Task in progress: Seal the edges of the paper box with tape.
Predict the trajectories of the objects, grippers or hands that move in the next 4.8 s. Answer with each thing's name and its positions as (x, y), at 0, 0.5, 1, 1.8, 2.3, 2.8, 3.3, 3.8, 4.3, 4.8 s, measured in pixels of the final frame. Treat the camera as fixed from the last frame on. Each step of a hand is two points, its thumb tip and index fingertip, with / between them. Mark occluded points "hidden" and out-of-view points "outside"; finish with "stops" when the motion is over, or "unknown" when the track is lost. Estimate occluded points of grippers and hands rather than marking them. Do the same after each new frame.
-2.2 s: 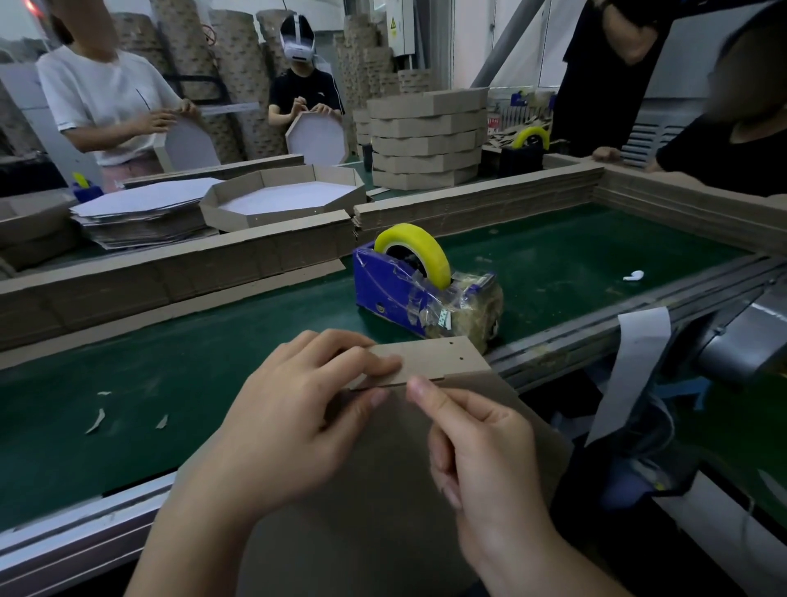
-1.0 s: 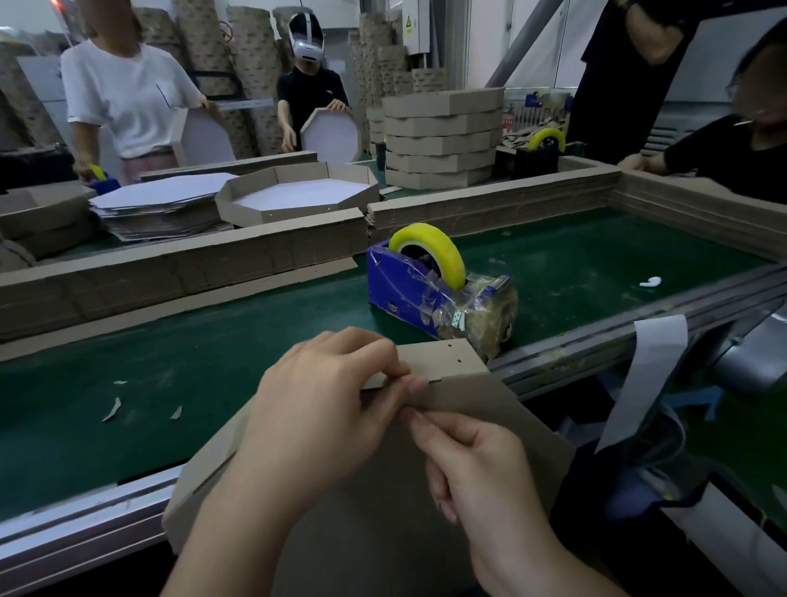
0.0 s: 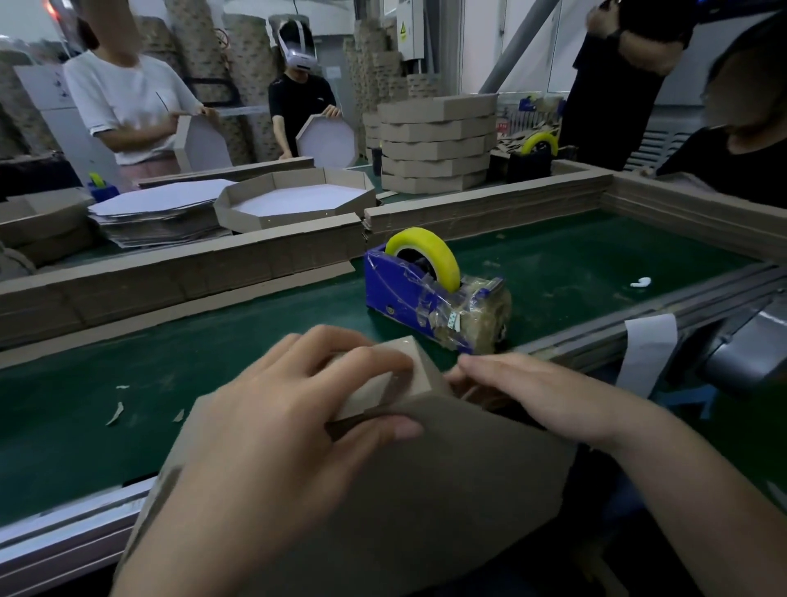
octagonal cardboard box: (363, 480) (387, 491) (375, 487) (374, 477) (367, 483) (369, 475) (366, 465) (367, 466) (364, 471) (370, 479)
piece of clear tape: hidden hidden hidden hidden hidden hidden (494, 277) (511, 305) (534, 309) (401, 387)
left hand: (417, 425)/(411, 371) (318, 456)/(320, 390) (383, 408)/(402, 373) (377, 400)/(400, 376) (377, 406)/(401, 380) (384, 396)/(406, 371) (384, 394)/(405, 371) (388, 392)/(408, 369) (391, 391)/(403, 379) (393, 394)/(396, 390)
right hand: (451, 355)/(430, 389) (441, 374)/(416, 352) (413, 370)/(393, 355) (400, 363)/(385, 353) (410, 365)/(390, 356) (468, 277)/(468, 294) (504, 276)/(519, 281) (517, 309)/(532, 323) (537, 296)/(547, 312) (419, 397)/(398, 405)

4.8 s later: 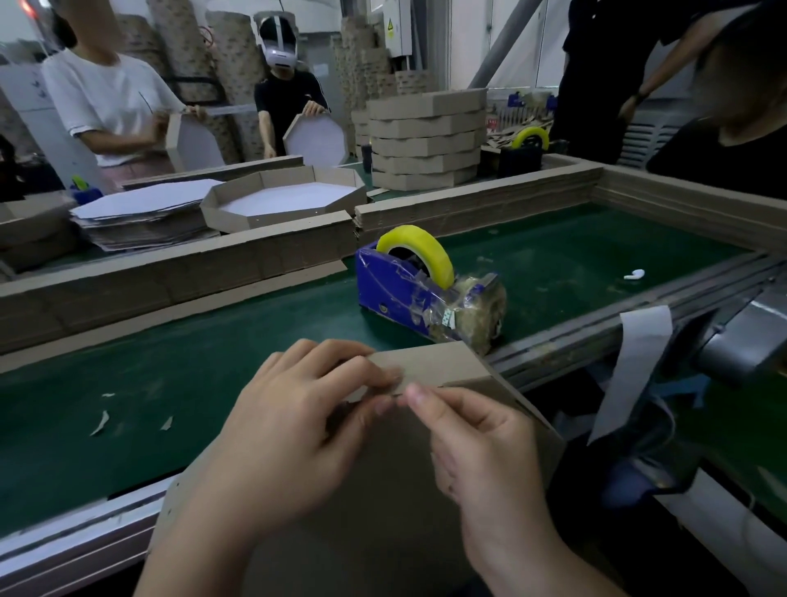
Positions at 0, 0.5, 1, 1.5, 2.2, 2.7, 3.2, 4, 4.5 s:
octagonal cardboard box: (365, 486) (376, 489) (369, 488) (350, 485) (331, 490) (351, 491) (357, 483) (354, 479) (351, 479)
left hand: (387, 397)/(390, 392) (388, 400)/(395, 384) (400, 380)/(410, 383) (367, 395)/(357, 394) (378, 422)/(380, 368) (335, 426)/(352, 391) (372, 407)/(389, 370) (368, 408)/(385, 376) (369, 410)/(385, 376)
right hand: (414, 399)/(393, 408) (407, 385)/(399, 419) (392, 410)/(385, 433) (382, 430)/(389, 459) (465, 359)/(448, 365) (418, 367)/(407, 355) (425, 365)/(414, 351) (464, 269)/(457, 274) (467, 272)/(474, 276)

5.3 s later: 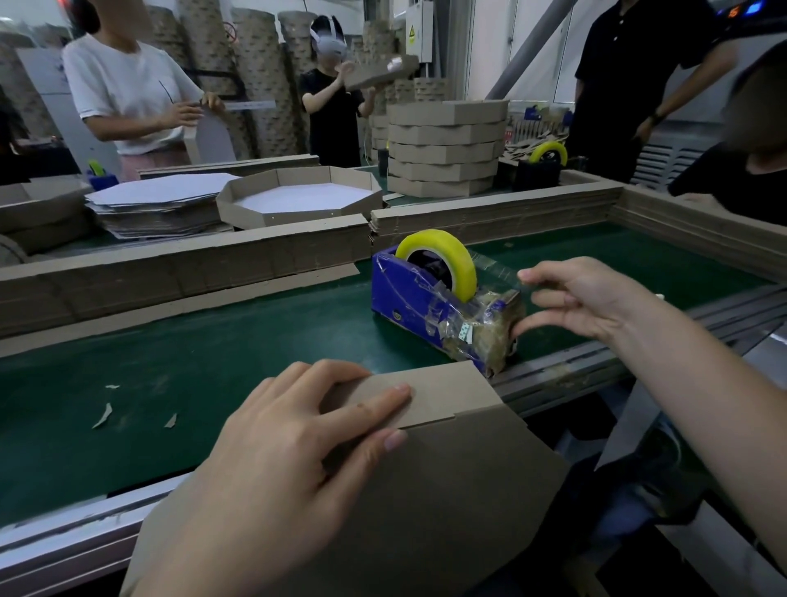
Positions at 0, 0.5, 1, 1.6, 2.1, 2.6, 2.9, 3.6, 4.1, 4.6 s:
octagonal cardboard box: (365, 495) (369, 499) (371, 494) (369, 489) (370, 484) (379, 485) (381, 487) (367, 500) (368, 506) (366, 507)
piece of clear tape: (499, 272) (505, 282) (498, 280) (504, 284) (509, 286) (514, 317) (530, 324) (408, 405) (420, 426) (427, 444)
left hand: (393, 423)/(408, 389) (398, 425)/(414, 390) (402, 425)/(414, 393) (398, 423)/(412, 390) (397, 420)/(410, 389) (409, 419)/(420, 390) (413, 420)/(423, 389) (401, 425)/(406, 405) (400, 427)/(404, 403) (405, 435)/(399, 416)
right hand: (514, 279)/(521, 283) (520, 285)/(529, 288) (506, 291)/(514, 297) (517, 289)/(509, 305) (527, 295)/(522, 310) (537, 323)/(528, 332) (536, 324)/(547, 336) (416, 420)/(423, 437) (431, 430)/(424, 455) (432, 426)/(442, 465)

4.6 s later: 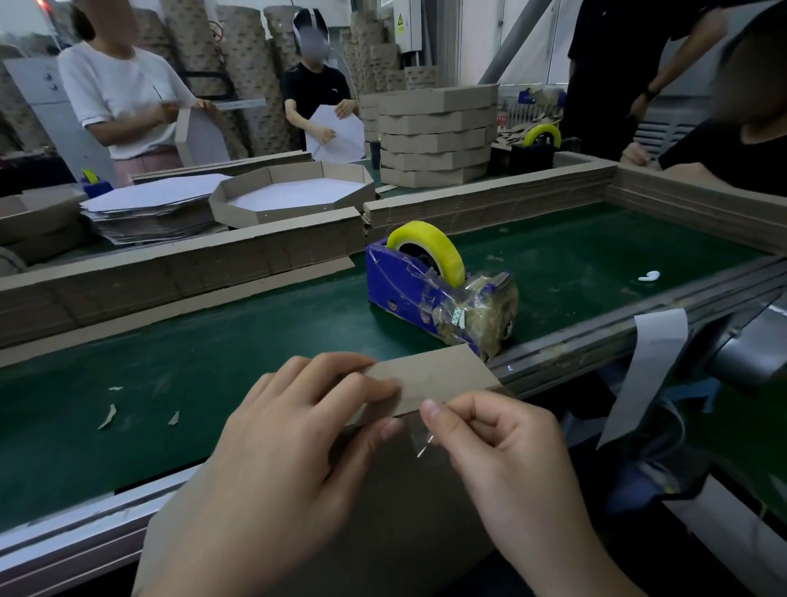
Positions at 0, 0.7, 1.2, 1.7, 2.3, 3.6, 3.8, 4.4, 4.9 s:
octagonal cardboard box: (359, 487) (356, 491) (334, 491) (324, 488) (309, 470) (301, 361) (302, 370) (331, 440) (405, 477)
long creased cardboard strip: hidden hidden hidden hidden (477, 184) (455, 186) (447, 184) (487, 201) (580, 225)
piece of clear tape: (417, 425) (404, 415) (386, 400) hidden hidden hidden hidden hidden hidden
left hand: (394, 416)/(391, 400) (376, 418)/(399, 395) (387, 375)/(369, 395) (379, 386)/(354, 378) (347, 360)/(322, 346) (289, 310)/(274, 300) (286, 311)/(272, 300) (327, 369)/(309, 359) (371, 405)/(353, 381)
right hand: (420, 407)/(433, 445) (407, 423)/(421, 464) (382, 407)/(395, 443) (384, 380)/(375, 360) (407, 201)/(405, 207) (397, 194)/(392, 186) (383, 192)/(370, 186) (398, 170)/(358, 118) unknown

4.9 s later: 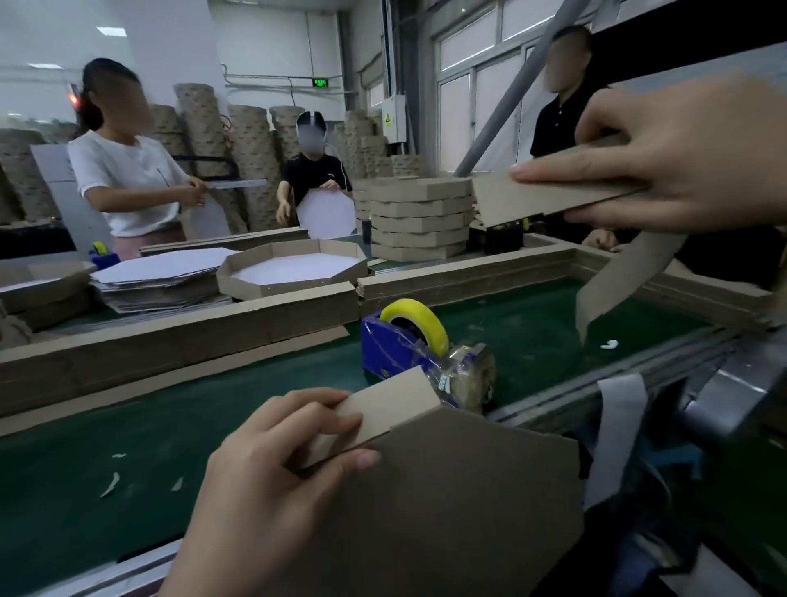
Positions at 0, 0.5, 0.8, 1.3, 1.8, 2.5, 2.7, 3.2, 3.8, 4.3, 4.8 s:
octagonal cardboard box: (406, 517) (452, 523) (431, 546) (407, 536) (400, 528) (401, 528) (399, 526) (388, 521) (375, 528) (377, 524) (373, 531)
long creased cardboard strip: (533, 313) (648, 351) (537, 429) (459, 441) (456, 444) (442, 437) (440, 437) (444, 428) (447, 421) (457, 419) (456, 416)
left hand: (379, 455)/(362, 437) (402, 468)/(391, 446) (354, 508)/(343, 485) (360, 503)/(343, 430) (350, 492)/(338, 435) (336, 490)/(335, 443) (334, 488)/(337, 449) (390, 458)/(400, 426) (374, 449)/(388, 422) stops

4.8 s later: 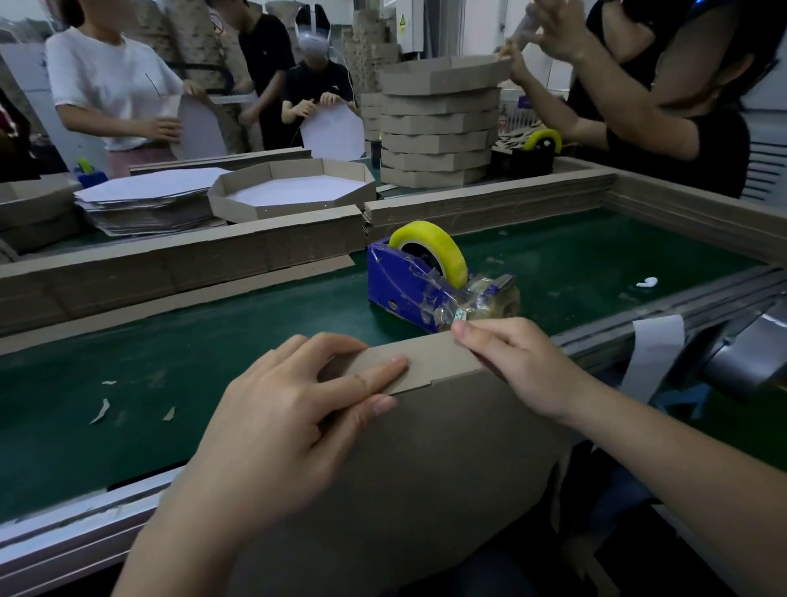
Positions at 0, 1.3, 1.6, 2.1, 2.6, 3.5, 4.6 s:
octagonal cardboard box: (375, 478) (378, 468) (379, 466) (374, 461) (378, 457) (375, 466) (382, 473)
long creased cardboard strip: (477, 357) (492, 361) (496, 364) (493, 360) (496, 358) (470, 352) (490, 362)
piece of clear tape: hidden hidden hidden (481, 267) (504, 279) (430, 349) (419, 382)
left hand: (382, 391)/(402, 363) (383, 387)/(402, 355) (390, 390)/(410, 361) (385, 388)/(405, 358) (392, 384)/(411, 354) (403, 387)/(400, 382) (404, 395)/(417, 373)
right hand: (453, 317)/(452, 359) (484, 257)/(482, 273) (472, 279)/(476, 289) (488, 270)/(494, 274) (520, 283)/(535, 289) (444, 346)/(447, 358) (428, 378)/(427, 422)

